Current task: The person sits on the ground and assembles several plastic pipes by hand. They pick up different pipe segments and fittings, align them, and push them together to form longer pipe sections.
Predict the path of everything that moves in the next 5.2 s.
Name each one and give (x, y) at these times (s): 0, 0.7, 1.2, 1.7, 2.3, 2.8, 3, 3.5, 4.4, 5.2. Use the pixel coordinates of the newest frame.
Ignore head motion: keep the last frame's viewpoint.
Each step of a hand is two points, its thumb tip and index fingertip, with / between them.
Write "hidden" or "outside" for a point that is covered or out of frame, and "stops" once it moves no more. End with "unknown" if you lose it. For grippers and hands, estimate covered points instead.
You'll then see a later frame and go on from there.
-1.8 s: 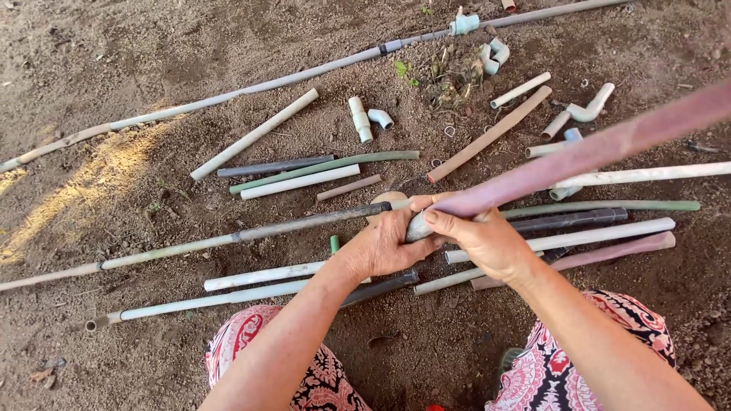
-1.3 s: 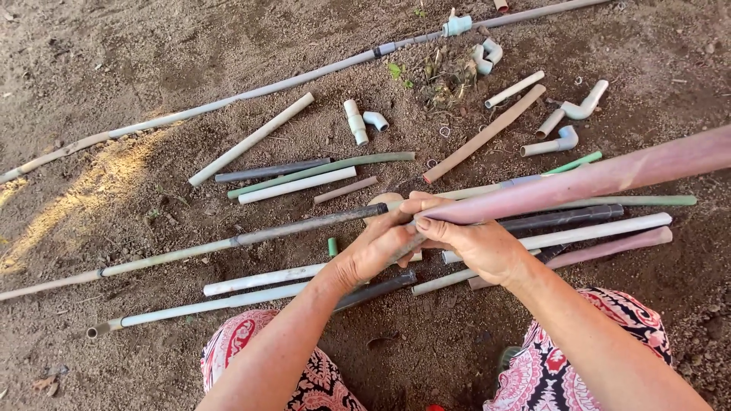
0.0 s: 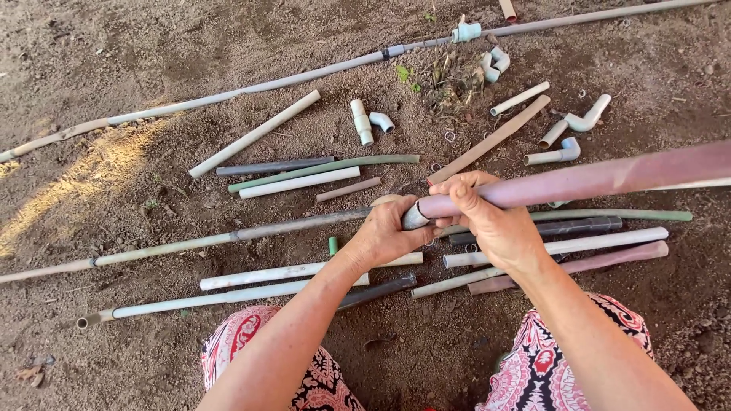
pink hose piece: (583, 180) (594, 152) (600, 158) (594, 166) (541, 170) (504, 184) (500, 178) (426, 208) (417, 206) (422, 193)
stained grey-blue pipe: (413, 217) (425, 235) (432, 244) (431, 243) (299, 265) (290, 278) (296, 285) (274, 274) (253, 289) (269, 289)
knife with black handle: (546, 264) (546, 264) (546, 264) (546, 264) (546, 264) (546, 264) (546, 264) (546, 264) (538, 259) (578, 80)
left hand: (436, 234)/(423, 221) (441, 247)/(428, 236) (449, 252)/(434, 246) (452, 258)/(441, 247) (425, 229)/(421, 207) (428, 226)/(409, 200) (431, 230)/(420, 208) (395, 230)/(391, 227) (379, 228)/(368, 234) (399, 221)/(386, 219)
right hand: (451, 181)/(444, 192) (440, 216)/(441, 211) (449, 227)/(445, 220) (445, 223)/(445, 228) (448, 170)/(433, 187) (428, 184)/(412, 182) (436, 196)/(414, 197) (529, 232)/(533, 229) (504, 259)/(504, 268) (482, 180)/(484, 170)

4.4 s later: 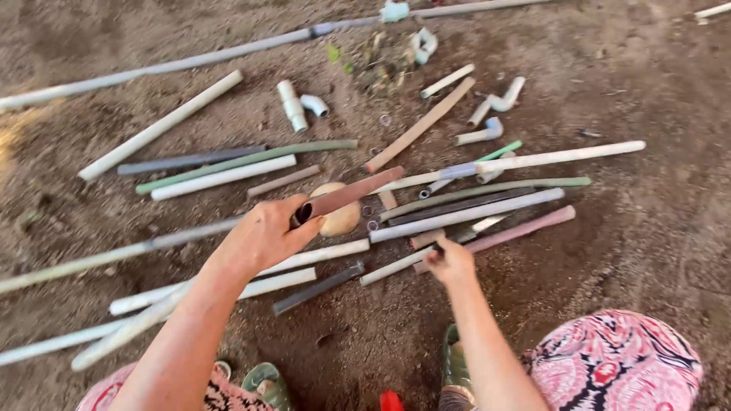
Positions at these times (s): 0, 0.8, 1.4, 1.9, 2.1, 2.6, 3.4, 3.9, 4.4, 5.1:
pink hose piece: (354, 192) (358, 178) (380, 173) (389, 137) (411, 103) (415, 78) (381, 147) (386, 131) (376, 120) (420, 69)
stained grey-blue pipe: (171, 304) (191, 301) (206, 300) (228, 285) (240, 278) (253, 274) (226, 267) (244, 257) (256, 267) (257, 259)
knife with black handle: (471, 233) (511, 54) (370, 126) (414, 113) (434, 104) (431, 104) (485, 222) (445, 207) hidden hidden
left hand: (315, 218)/(304, 226) (336, 209)/(323, 208) (339, 188)/(326, 196) (358, 200)/(342, 204) (365, 207)/(347, 204) (381, 199)/(367, 179) (328, 176)/(335, 186) (341, 181)/(342, 183) (374, 204)/(359, 191) (365, 211)/(345, 194)
right hand: (441, 236)/(441, 244) (416, 160)/(418, 150) (347, 192)/(342, 203) (363, 157)/(359, 177) (367, 161)/(380, 169) (368, 164)/(382, 168) (495, 260)/(500, 271) (434, 210)/(441, 208) (355, 150)/(361, 168) (372, 95)/(384, 100)

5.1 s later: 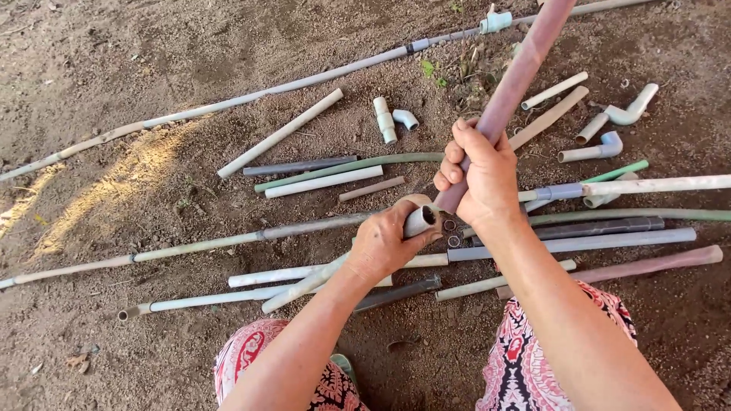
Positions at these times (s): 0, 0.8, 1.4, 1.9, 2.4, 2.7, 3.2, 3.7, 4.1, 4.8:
pink hose piece: (508, 97) (521, 97) (490, 101) (494, 105) (542, 101) (555, 106) (562, 118) (562, 133) (546, 139) (558, 140)
left hand: (438, 234)/(420, 216) (439, 232)/(425, 217) (440, 236)/(417, 206) (432, 234)/(418, 213) (427, 231)/(418, 209) (431, 231)/(422, 209) (431, 226)/(421, 202) (429, 222)/(414, 196) (428, 222)/(412, 196) (427, 234)/(417, 204)
right hand: (454, 123)/(467, 128) (456, 129)/(461, 147) (432, 156)/(441, 154) (424, 206)/(420, 183) (423, 206)/(426, 183) (434, 200)/(441, 183) (437, 192)/(447, 176) (439, 185)/(450, 177) (432, 188)/(447, 179) (435, 197)/(453, 184)

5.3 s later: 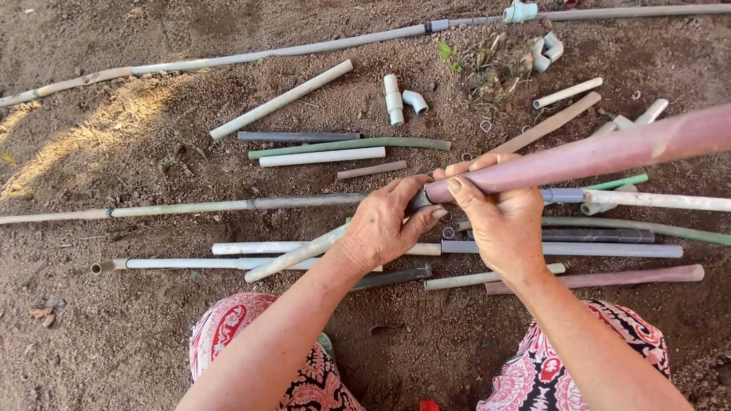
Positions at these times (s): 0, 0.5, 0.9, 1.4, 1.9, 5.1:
pink hose piece: (583, 158) (581, 163) (597, 150) (605, 147) (602, 154) (473, 214)
stained grey-blue pipe: (329, 240) (330, 242) (332, 240) (332, 241) (337, 243) (158, 232)
left hand: (439, 211)/(429, 182) (440, 213)/(425, 182) (446, 217)/(433, 194) (441, 213)/(435, 194) (434, 208)/(436, 209) (280, 255)/(291, 230)
right hand: (444, 181)/(468, 170) (449, 175)/(476, 170) (446, 178)/(472, 173) (447, 179)/(471, 176) (446, 185)/(469, 180) (593, 196)/(580, 198)

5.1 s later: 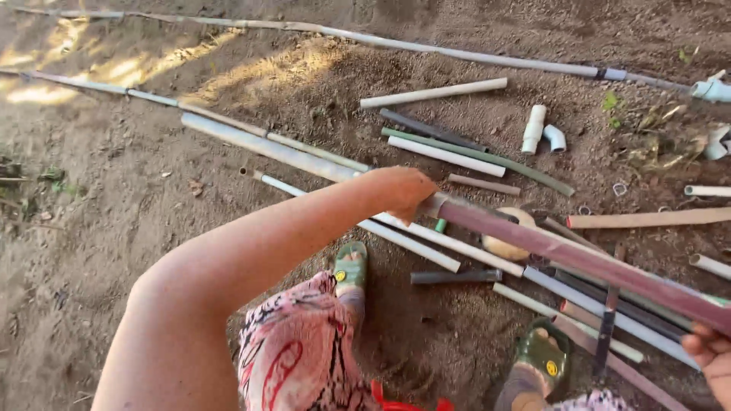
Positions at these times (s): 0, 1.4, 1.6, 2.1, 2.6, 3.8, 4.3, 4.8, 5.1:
pink hose piece: (583, 263) (466, 220) stops
stained grey-blue pipe: (303, 160) (313, 178) stops
pale blue pipe with elbow end: (360, 223) (360, 223) (360, 223) (348, 201) (359, 189) outside outside outside outside
long jointed multicolour pipe with white end: (354, 166) (354, 166) (354, 166) (354, 166) (354, 166) (360, 171) (378, 151) (386, 151) (386, 151)
roll of black tape: hidden (328, 224) (333, 221) (379, 245) (373, 250) (380, 247) stops
left hand: (406, 218)/(421, 203) (337, 232)/(322, 221) (338, 232)/(331, 221) (377, 233)/(378, 222) (361, 243)/(369, 230) (429, 200)/(434, 185) (430, 174)/(425, 166) (404, 208)/(406, 200) (389, 237)/(394, 225)
right hand: (728, 305)/(710, 301) (529, 269)/(523, 268) (500, 278)/(494, 281) (491, 290)/(485, 290) (476, 278)/(481, 264) (693, 295)/(692, 307) (701, 224)/(722, 237) (672, 283)/(664, 288) (679, 290)/(677, 300)

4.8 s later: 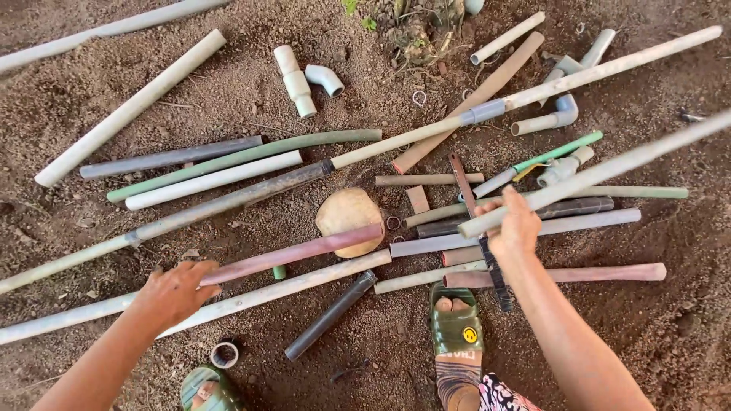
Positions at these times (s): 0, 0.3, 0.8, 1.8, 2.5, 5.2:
pink hose piece: (291, 253) (291, 253) (291, 253) (291, 253) (291, 253) (317, 258)
pale blue pipe with elbow end: (640, 155) (627, 144) (614, 149) (629, 146) (580, 126) hidden
dull green hose piece: (594, 192) (594, 192) (594, 192) (594, 192) (525, 195) hidden
left hand: (216, 286)/(215, 268) (225, 335)/(223, 309) (229, 346)/(226, 316) (226, 352)/(225, 325) (226, 353)/(227, 324) (230, 279)/(223, 271)
right hand: (508, 187)/(505, 195) (516, 185)/(519, 192) (533, 184)/(512, 201) (533, 203)/(524, 205) (528, 203)/(522, 183) unknown

